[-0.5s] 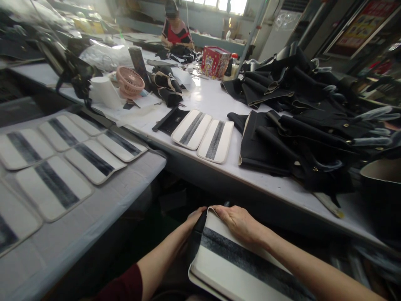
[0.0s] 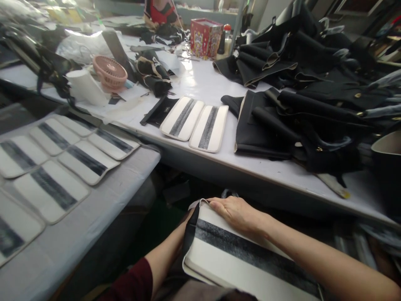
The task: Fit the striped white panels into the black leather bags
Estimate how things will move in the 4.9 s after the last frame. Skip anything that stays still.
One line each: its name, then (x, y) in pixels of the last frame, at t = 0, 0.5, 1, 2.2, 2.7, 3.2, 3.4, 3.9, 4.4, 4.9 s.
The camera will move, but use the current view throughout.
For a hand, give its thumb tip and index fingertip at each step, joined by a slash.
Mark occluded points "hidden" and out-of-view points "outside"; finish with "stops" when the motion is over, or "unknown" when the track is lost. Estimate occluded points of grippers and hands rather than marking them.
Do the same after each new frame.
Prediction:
black leather bag with striped white panel: (241, 253) (253, 257) (252, 253) (254, 266) (254, 257) (242, 249) (253, 259) (252, 259) (260, 263) (257, 263)
right hand: (211, 201)/(206, 207) (260, 225)/(247, 211) (277, 230)/(261, 217) unknown

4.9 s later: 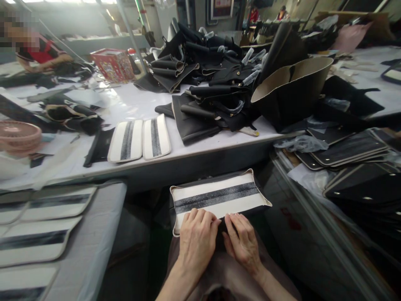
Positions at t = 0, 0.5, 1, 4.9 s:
left hand: (215, 219)/(214, 225) (197, 226)/(196, 228) (185, 228)/(186, 230) (292, 198)/(272, 207)
right hand: (226, 231)/(226, 217) (213, 236)/(210, 223) (205, 238)/(197, 227) unknown

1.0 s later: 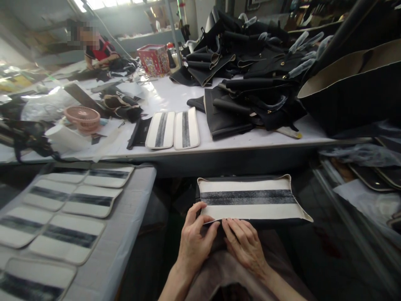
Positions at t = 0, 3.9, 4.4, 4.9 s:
yellow notched scraper tool: (289, 132) hidden hidden (330, 223)
left hand: (212, 222)/(212, 223) (347, 220)/(313, 224) (334, 222)/(309, 220) (307, 213)/(310, 220)

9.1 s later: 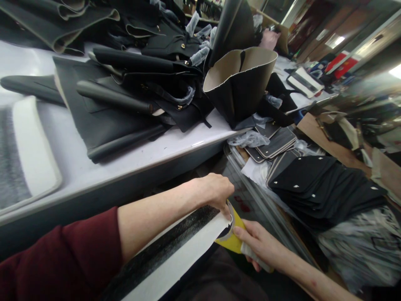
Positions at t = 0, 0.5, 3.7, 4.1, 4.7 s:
black leather bag with striped white panel: (172, 249) (173, 254) (185, 247) (182, 250) (185, 246)
yellow notched scraper tool: (238, 238) (233, 239) hidden hidden (220, 186)
left hand: (234, 222)/(223, 199) (232, 224)/(229, 202) (214, 189)/(214, 198) (213, 195)/(212, 195) (214, 198)/(197, 171)

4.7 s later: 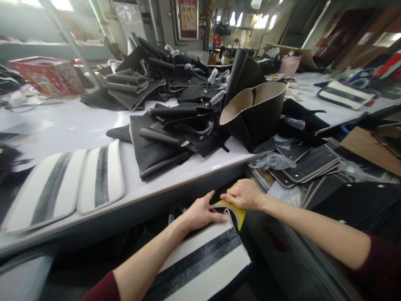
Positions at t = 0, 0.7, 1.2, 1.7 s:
yellow notched scraper tool: (236, 209) (234, 208) (236, 211) (237, 220)
left hand: (228, 220)/(215, 192) (226, 217)/(222, 220) (227, 218)/(219, 223) (229, 219)/(224, 223)
right hand: (223, 196)/(234, 203) (218, 199)/(229, 202) (218, 200)/(230, 204) (222, 203)/(231, 211)

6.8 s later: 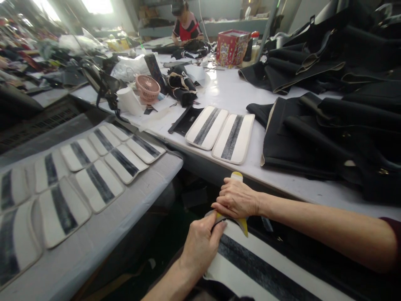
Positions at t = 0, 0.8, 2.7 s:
black leather bag with striped white panel: (263, 269) (267, 280) hidden
yellow notched scraper tool: (234, 209) (247, 229) outside
left hand: (224, 221)/(225, 225) (226, 214)/(234, 212) unknown
right hand: (214, 206)/(227, 208) (227, 213)/(240, 223) (189, 286)/(184, 281)

